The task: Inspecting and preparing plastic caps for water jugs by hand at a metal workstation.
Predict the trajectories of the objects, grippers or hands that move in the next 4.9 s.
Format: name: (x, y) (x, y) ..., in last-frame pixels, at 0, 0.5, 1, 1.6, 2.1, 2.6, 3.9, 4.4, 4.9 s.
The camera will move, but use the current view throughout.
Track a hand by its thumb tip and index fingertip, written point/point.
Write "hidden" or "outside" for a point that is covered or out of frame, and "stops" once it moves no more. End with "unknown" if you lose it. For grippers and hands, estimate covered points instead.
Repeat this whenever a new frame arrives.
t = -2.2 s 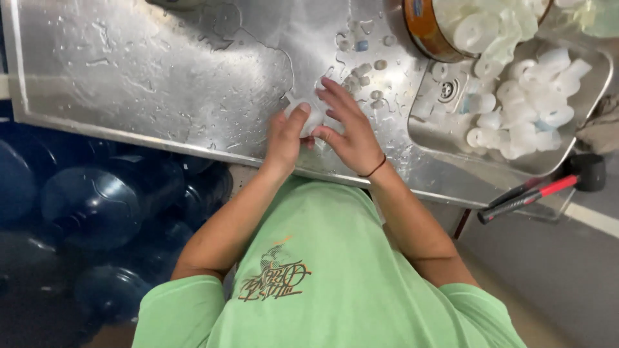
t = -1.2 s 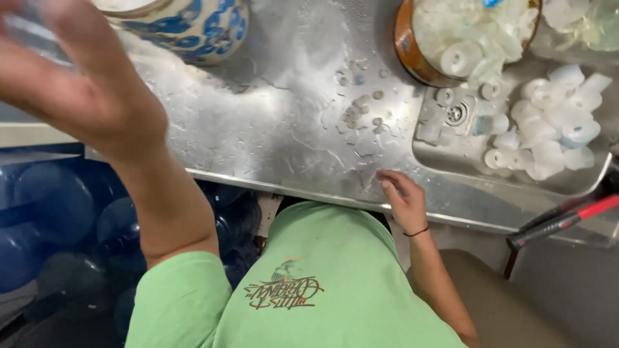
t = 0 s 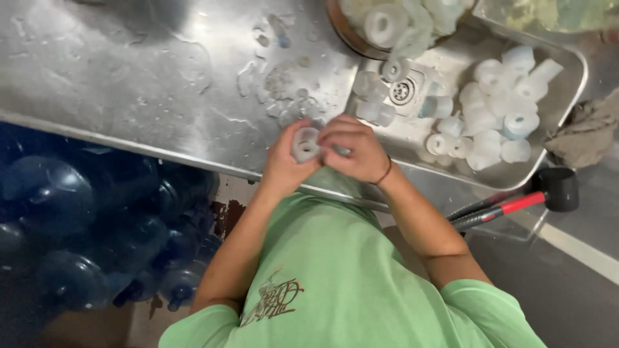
white plastic jug cap: (306, 145) (207, 144) (206, 112) (199, 113) hidden hidden hidden hidden hidden
white plastic jug cap: hidden hidden hidden hidden hidden hidden (196, 116) (215, 125) (61, 46)
left hand: (327, 159)/(305, 120) (221, 147)/(209, 139) (194, 89)/(212, 105) (201, 106)/(218, 120) outside (339, 185)/(338, 162) (180, 94)/(201, 105) (218, 101)/(228, 124) (103, 51)/(27, 14)
right hand: (322, 140)/(326, 145) (272, 13)/(291, 13) (199, 121)/(199, 111) (199, 121)/(195, 103) (316, 156)/(316, 143) (413, 98)/(419, 87) (221, 115)/(217, 95) (202, 131)/(202, 98) (219, 142)/(224, 111)

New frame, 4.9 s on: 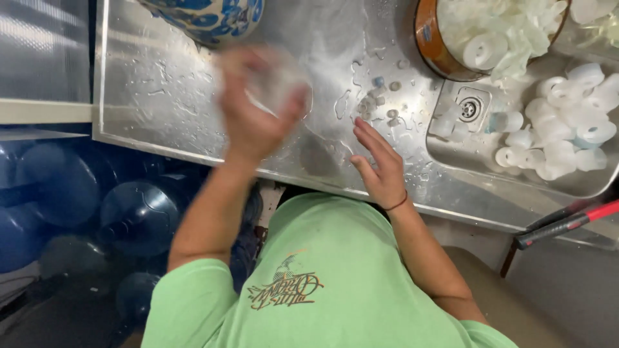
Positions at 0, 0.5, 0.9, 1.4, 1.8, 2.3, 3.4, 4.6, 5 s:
white plastic jug cap: (513, 122) (513, 122) (503, 120) (387, 153) (316, 141) (322, 122) hidden hidden hidden
left hand: (302, 84)/(258, 60) (317, 83)/(293, 58) (443, 201)/(432, 180) (405, 162)/(382, 133) (308, 134)/(316, 135) (319, 104)/(327, 127) unknown
right hand: (350, 156)/(354, 130) (453, 170)/(453, 161) (498, 127)/(503, 113) (405, 130)/(401, 116) (365, 59)/(360, 49) (328, 132)/(332, 125) (379, 172)/(379, 150) (483, 141)/(480, 140) (393, 59)/(409, 33)

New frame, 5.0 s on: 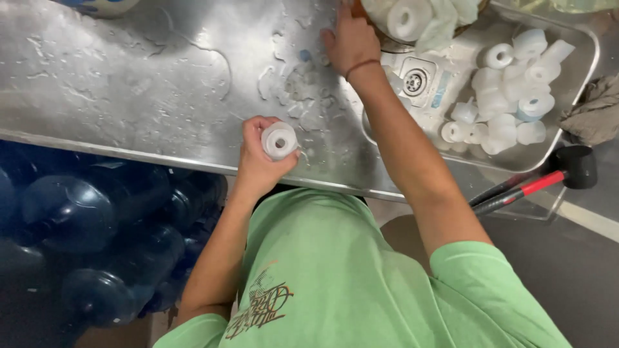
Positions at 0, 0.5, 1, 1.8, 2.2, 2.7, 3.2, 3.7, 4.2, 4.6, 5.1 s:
white plastic jug cap: (280, 141) (232, 127) (240, 107) (259, 118) hidden hidden hidden hidden hidden hidden hidden
white plastic jug cap: hidden hidden hidden hidden hidden hidden hidden (284, 128) (229, 107) (255, 113) (236, 125)
small blue plastic plug: (304, 55) (304, 55) (248, 116) hidden hidden hidden hidden hidden hidden hidden hidden
left hand: (298, 153)/(269, 128) (235, 126)/(235, 111) (222, 80)/(248, 102) (254, 104)/(262, 107) unknown
right hand: (325, 35)/(341, 4) (314, 41)/(315, 28) (253, 116)/(253, 109) (263, 124)/(258, 98) (379, 137)/(375, 122) (456, 119)/(457, 112) (479, 49)/(477, 44) (311, 107)/(309, 96) (268, 105)/(256, 88) (253, 129)/(274, 118) (230, 131)/(227, 113)

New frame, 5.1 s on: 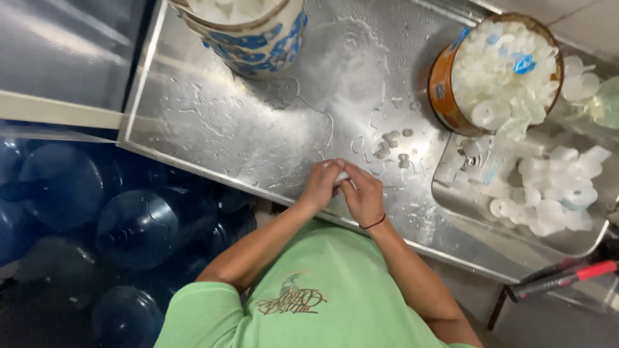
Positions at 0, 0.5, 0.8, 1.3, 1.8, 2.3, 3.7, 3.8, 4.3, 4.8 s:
white plastic jug cap: (500, 207) (500, 207) (497, 207) (492, 208) (396, 194) (342, 161) (358, 180) (360, 170) outside hidden
left hand: (340, 165)/(346, 176) (233, 46)/(160, 19) (349, 166)/(336, 153) (436, 238)/(435, 225) (411, 206)/(398, 180) (335, 147)/(341, 153) (361, 171)/(357, 171) (380, 187)/(352, 159) (325, 36)/outside (319, 123)/(260, 82)
right hand: (338, 180)/(339, 165) (405, 203)/(401, 191) (452, 216)/(451, 208) (480, 205)/(486, 212) (428, 167)/(420, 165) (389, 155)/(391, 149) (388, 197)/(385, 183) (400, 208)/(395, 206) (423, 222)/(413, 234) (445, 230)/(436, 237)

